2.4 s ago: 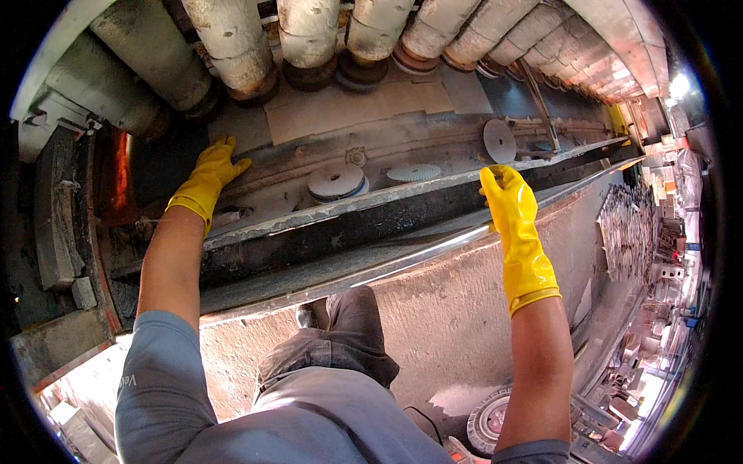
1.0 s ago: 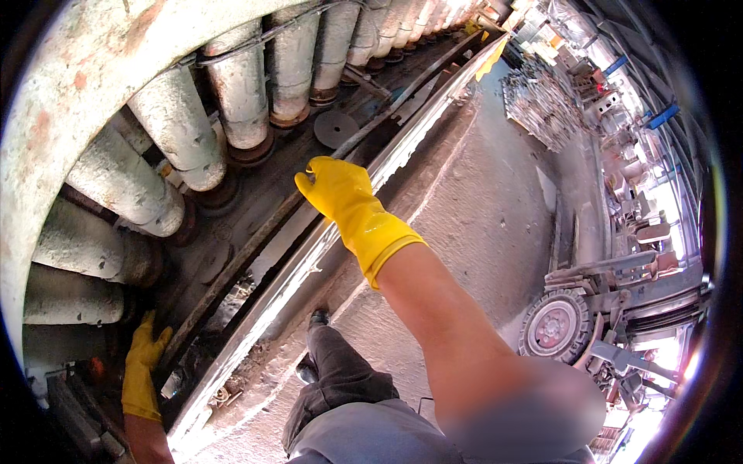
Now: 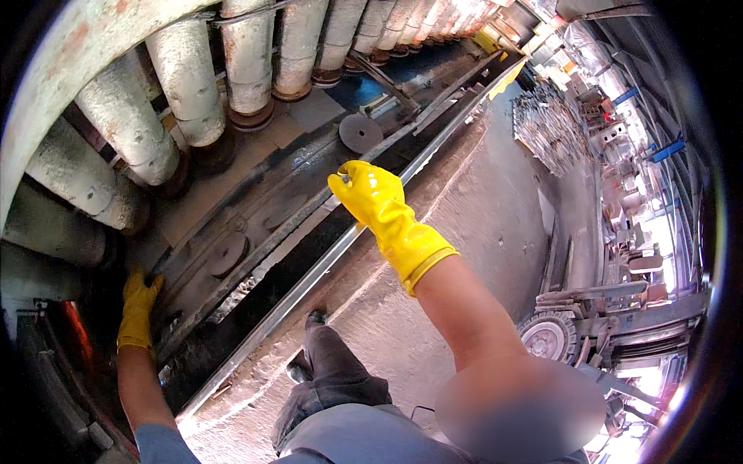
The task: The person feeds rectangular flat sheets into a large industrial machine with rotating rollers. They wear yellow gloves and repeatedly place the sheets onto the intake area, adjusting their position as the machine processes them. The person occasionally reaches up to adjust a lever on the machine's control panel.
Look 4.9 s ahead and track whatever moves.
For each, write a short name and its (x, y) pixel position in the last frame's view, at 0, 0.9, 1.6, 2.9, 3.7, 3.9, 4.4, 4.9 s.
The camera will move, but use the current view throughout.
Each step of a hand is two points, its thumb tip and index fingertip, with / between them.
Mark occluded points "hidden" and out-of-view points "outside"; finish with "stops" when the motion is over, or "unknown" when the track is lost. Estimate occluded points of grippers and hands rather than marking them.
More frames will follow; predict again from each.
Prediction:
left hand: (159, 279)/(137, 267) (161, 280)/(142, 266) (164, 280)/(146, 264) (167, 278)/(147, 263) (167, 279)/(148, 262) (167, 278)/(148, 262) (170, 293)/(154, 273) (166, 291)/(150, 273)
right hand: (330, 178)/(345, 170) (312, 186)/(327, 179) (310, 188)/(324, 181) (317, 183)/(330, 178) (315, 184)/(329, 177) (313, 183)/(327, 176) (310, 176)/(324, 170) (304, 167)/(319, 162)

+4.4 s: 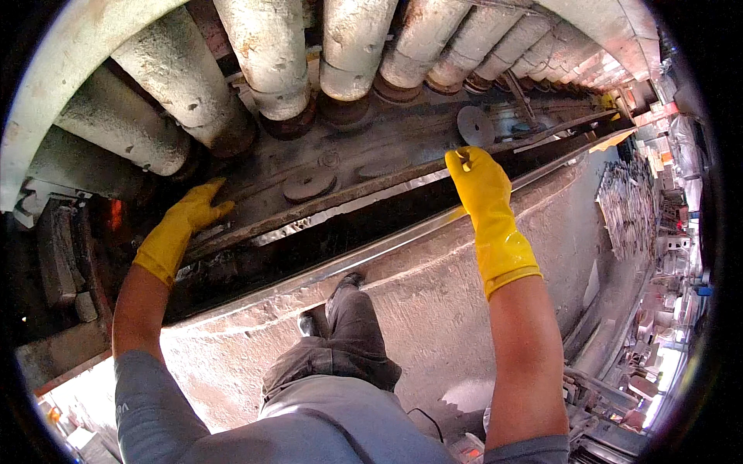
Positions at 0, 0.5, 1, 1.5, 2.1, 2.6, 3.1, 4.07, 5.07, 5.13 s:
left hand: (230, 207)/(219, 180) (228, 204)/(216, 177) (234, 188)/(215, 159) (235, 182)/(220, 160) (237, 186)/(223, 162) (236, 187)/(224, 163) (237, 189)/(223, 164) (236, 188)/(223, 164) (245, 203)/(228, 176) (244, 217)/(229, 185)
right hand: (451, 153)/(463, 153) (448, 141)/(461, 143) (447, 157)/(460, 157) (452, 172)/(461, 172) (453, 177)/(462, 176) (453, 179)/(462, 177) (452, 180)/(463, 179) (451, 177)/(461, 176) (440, 165)/(452, 165) (440, 165)/(453, 163)

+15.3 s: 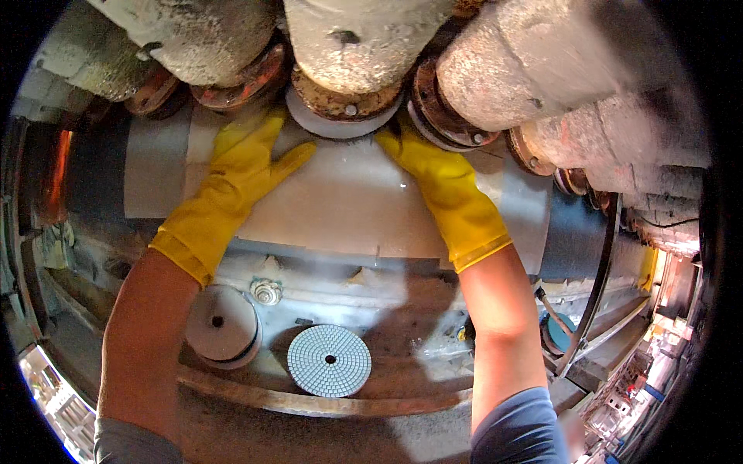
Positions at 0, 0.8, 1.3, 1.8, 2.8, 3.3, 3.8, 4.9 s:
round gray polishing disc with center hole: (498, 329) (498, 329) (498, 329) (498, 329) (498, 329) (498, 329) (498, 329) (510, 221)
light gray rectangular sheet: (525, 220) (525, 220) (525, 220) (503, 227) (508, 225) (512, 224) (549, 227) (549, 227)
left hand: (304, 151)/(284, 110) (319, 249)/(340, 175) (343, 251)/(367, 175) (384, 248)/(408, 172) (441, 248)/(465, 189) (443, 249)/(462, 190) (437, 239)/(459, 185) (374, 200)/(382, 144)
right hand: (373, 127)/(383, 84) (433, 261)/(446, 198) (433, 241)/(447, 182) (515, 180)/(544, 167) (502, 173)/(534, 159) (501, 171)/(536, 155) (505, 269)/(515, 232) (543, 222)/(524, 210)

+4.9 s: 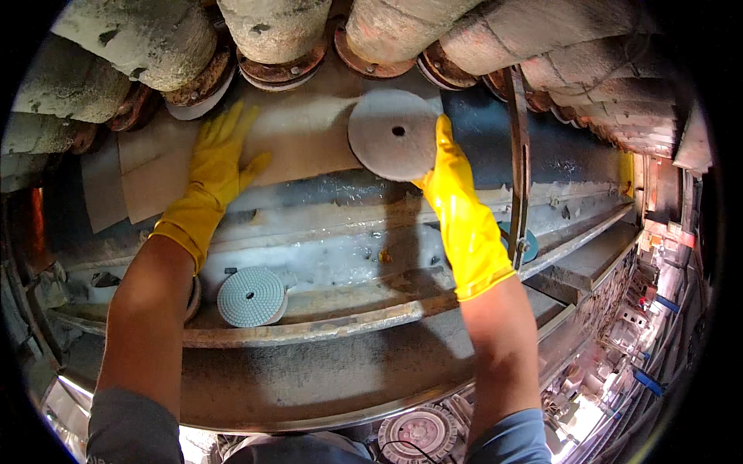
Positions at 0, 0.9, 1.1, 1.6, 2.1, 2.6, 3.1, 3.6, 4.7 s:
round gray polishing disc with center hole: (397, 133) (364, 82) (365, 81) (362, 80) (362, 78) (362, 78) (359, 77) (359, 82) (368, 83)
right hand: (435, 124)/(423, 121) (413, 67)/(389, 57) (415, 66)/(391, 55) (416, 67)/(392, 57) (419, 67)/(392, 55) (419, 68)/(390, 55) (407, 62)/(393, 50) (403, 67)/(385, 53) (477, 233)/(476, 198)

